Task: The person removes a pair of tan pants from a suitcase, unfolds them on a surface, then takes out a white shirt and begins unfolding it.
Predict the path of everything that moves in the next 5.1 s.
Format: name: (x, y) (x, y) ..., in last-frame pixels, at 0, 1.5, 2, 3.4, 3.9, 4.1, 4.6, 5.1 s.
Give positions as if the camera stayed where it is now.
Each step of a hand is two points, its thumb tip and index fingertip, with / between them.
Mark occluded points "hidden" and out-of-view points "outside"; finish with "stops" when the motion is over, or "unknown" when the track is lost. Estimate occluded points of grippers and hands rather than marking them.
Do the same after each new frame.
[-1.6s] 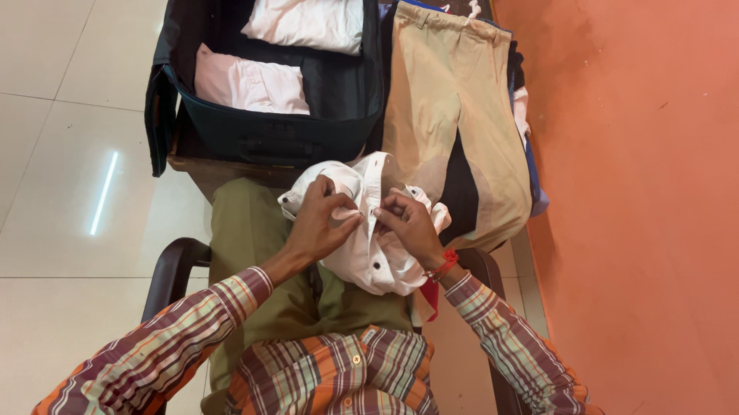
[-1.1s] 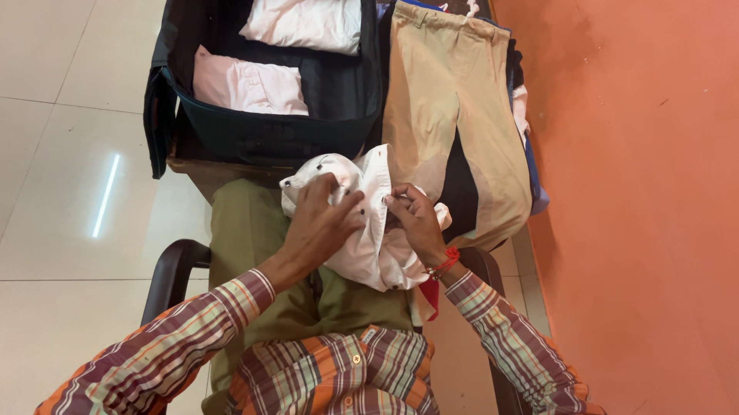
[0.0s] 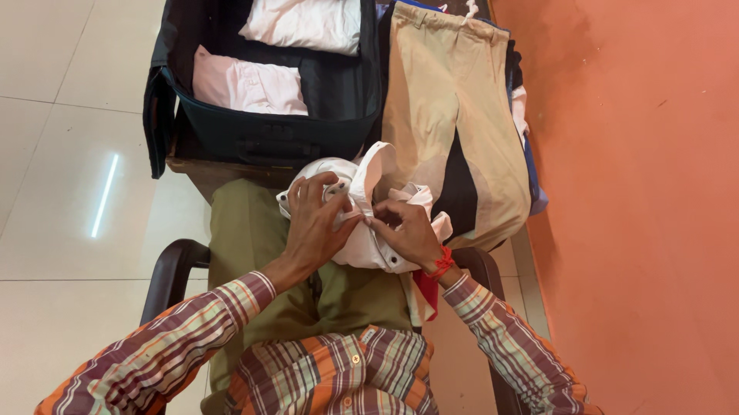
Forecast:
white shirt with dark buttons: (364, 228) (364, 225) (363, 225) (367, 221) (365, 204) (360, 201) stops
left hand: (359, 218)/(346, 207) (362, 228)/(354, 216) (362, 226)/(354, 216) (356, 223)/(355, 215) (363, 239)/(372, 226) (374, 254)/(372, 238) (351, 218)/(356, 211) (363, 223)/(357, 213)
right hand: (367, 221)/(372, 212) (372, 221)/(372, 212) (372, 224)/(374, 216) (381, 208)/(378, 207) (383, 204)/(381, 201) (381, 207)/(378, 205) (368, 226)/(378, 221) (370, 220)/(373, 212)

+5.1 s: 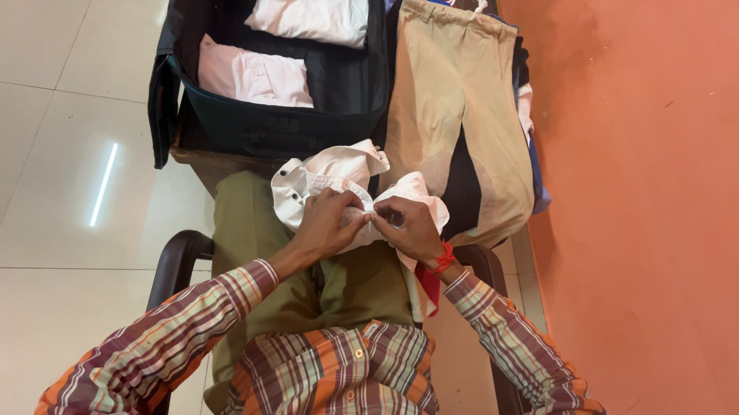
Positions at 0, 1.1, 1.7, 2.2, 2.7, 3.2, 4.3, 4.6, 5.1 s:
left hand: (366, 220)/(359, 209) (366, 223)/(364, 213) (364, 222)/(364, 213) (360, 223)/(362, 216) (360, 226)/(362, 217) (360, 227)/(361, 218) (357, 226)/(359, 218) (354, 221)/(356, 210) (368, 245)/(367, 227)
right hand: (373, 217)/(376, 209) (373, 218)/(377, 208) (373, 218)/(377, 209) (375, 221)/(371, 219) (375, 224)/(369, 220) (373, 225)/(369, 223) (370, 226)/(366, 225) (371, 218)/(369, 218) (380, 206)/(373, 202)

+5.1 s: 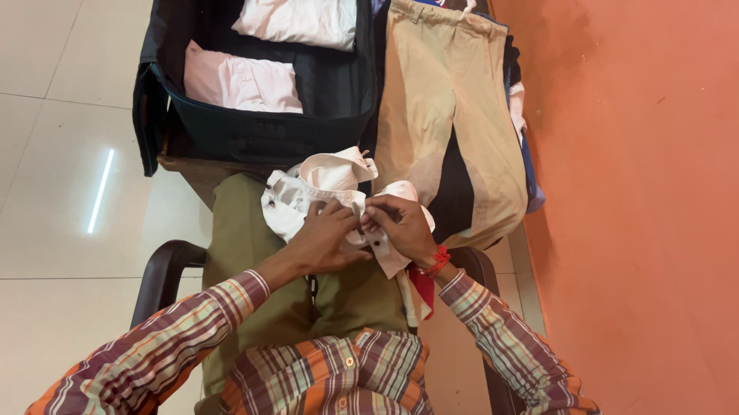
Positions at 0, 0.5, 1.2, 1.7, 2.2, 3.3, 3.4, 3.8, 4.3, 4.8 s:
left hand: (360, 248)/(359, 230) (348, 212)/(348, 204) (351, 221)/(345, 207) (354, 225)/(347, 216) (353, 224)/(349, 219) (350, 224)/(351, 220) (350, 223)/(351, 220) (352, 220)/(351, 213) (354, 218)/(349, 209) (350, 217)/(345, 209)
right hand: (371, 209)/(364, 204) (347, 233)/(364, 214) (364, 219)/(363, 208) (362, 219)/(359, 211) (361, 221)/(366, 211) (366, 217)/(362, 217) (366, 218)/(362, 217) (363, 219)/(361, 217) (361, 216)/(358, 214) (357, 222)/(358, 218)

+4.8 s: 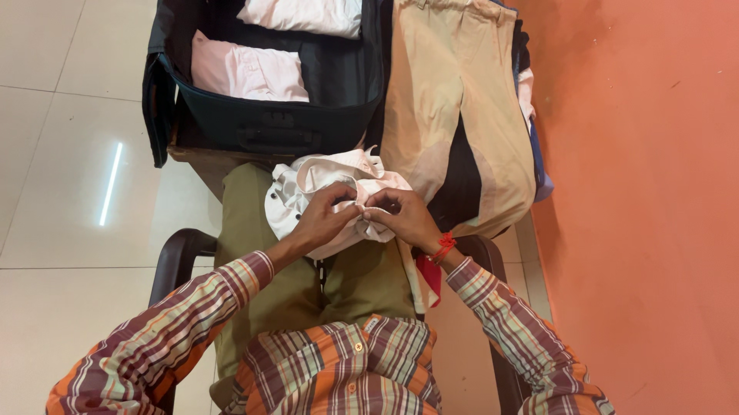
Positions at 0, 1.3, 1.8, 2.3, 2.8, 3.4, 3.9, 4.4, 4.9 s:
white shirt with dark buttons: (356, 194) (354, 187) (349, 190) (341, 219) (337, 215) (351, 240) (353, 247) (351, 250) (350, 239)
left hand: (360, 208)/(354, 201) (362, 204)/(358, 210) (364, 209)/(359, 219) (383, 285)/(379, 279) (378, 241)/(374, 250) (333, 206)/(330, 183) (350, 205)/(353, 195) (326, 200)/(316, 150) (314, 167)/(307, 161)
right hand: (367, 213)/(367, 209) (369, 211)/(367, 208) (383, 197)/(381, 192) (371, 205)/(378, 178) (366, 262)/(363, 250) (365, 211)/(378, 193) (378, 202)/(384, 184) (375, 222)/(378, 222) (379, 212)/(374, 183)

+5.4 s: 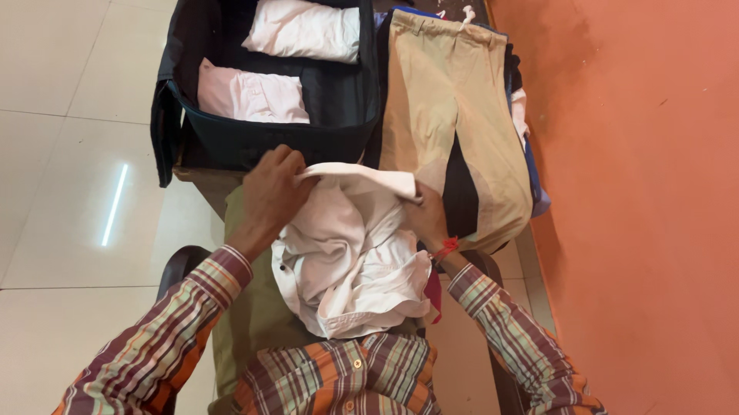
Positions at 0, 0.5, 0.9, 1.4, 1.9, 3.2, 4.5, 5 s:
white shirt with dark buttons: (351, 251) (347, 243) (357, 242) (356, 246) (363, 262) (387, 210) (502, 101) (496, 122)
left hand: (316, 171)/(299, 170) (321, 139)/(327, 128) (375, 156)/(372, 96) (381, 190)/(360, 151) (379, 237)/(352, 196) (374, 103)/(369, 101) unknown
right hand: (400, 197)/(398, 185) (395, 188)/(395, 184) (401, 186)/(402, 177) (403, 187)/(415, 171) (381, 205)/(381, 203) (484, 167)/(489, 149) (627, 31)/(632, 23) (613, 89)/(620, 66)

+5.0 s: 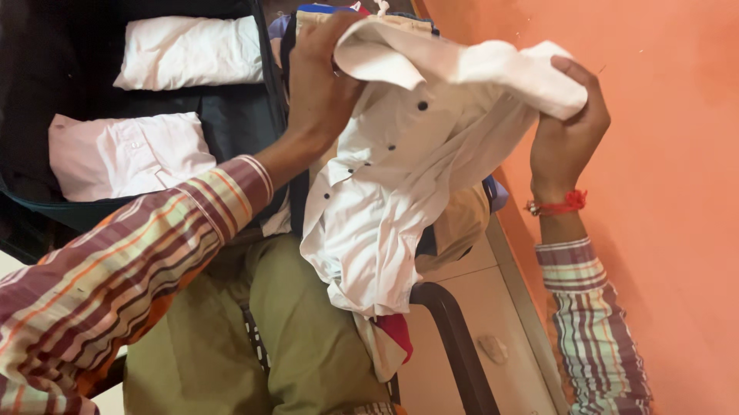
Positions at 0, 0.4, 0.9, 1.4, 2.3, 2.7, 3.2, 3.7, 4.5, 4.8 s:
white shirt with dark buttons: (410, 167) (399, 204) (392, 217) (391, 165) (376, 153) (373, 149) (371, 165) (374, 172) (379, 174) (383, 173)
left hand: (378, 56)/(367, 23) (367, 140)/(368, 121) (338, 157)/(346, 110) (351, 71)/(337, 70) (319, 28)/(295, 28) (363, 50)/(350, 21) (434, 120)/(413, 128) (380, 125)/(381, 129) (367, 145)/(368, 138) (361, 146)/(362, 136)
right hand: (551, 92)/(554, 65) (524, 171)/(530, 164) (520, 187)/(513, 179) (530, 112)/(535, 80) (436, 34)/(447, 19) (459, 84)/(458, 89) (429, 156)/(444, 146) (421, 187)/(431, 182) (454, 170)/(449, 172) (442, 202)/(444, 198)

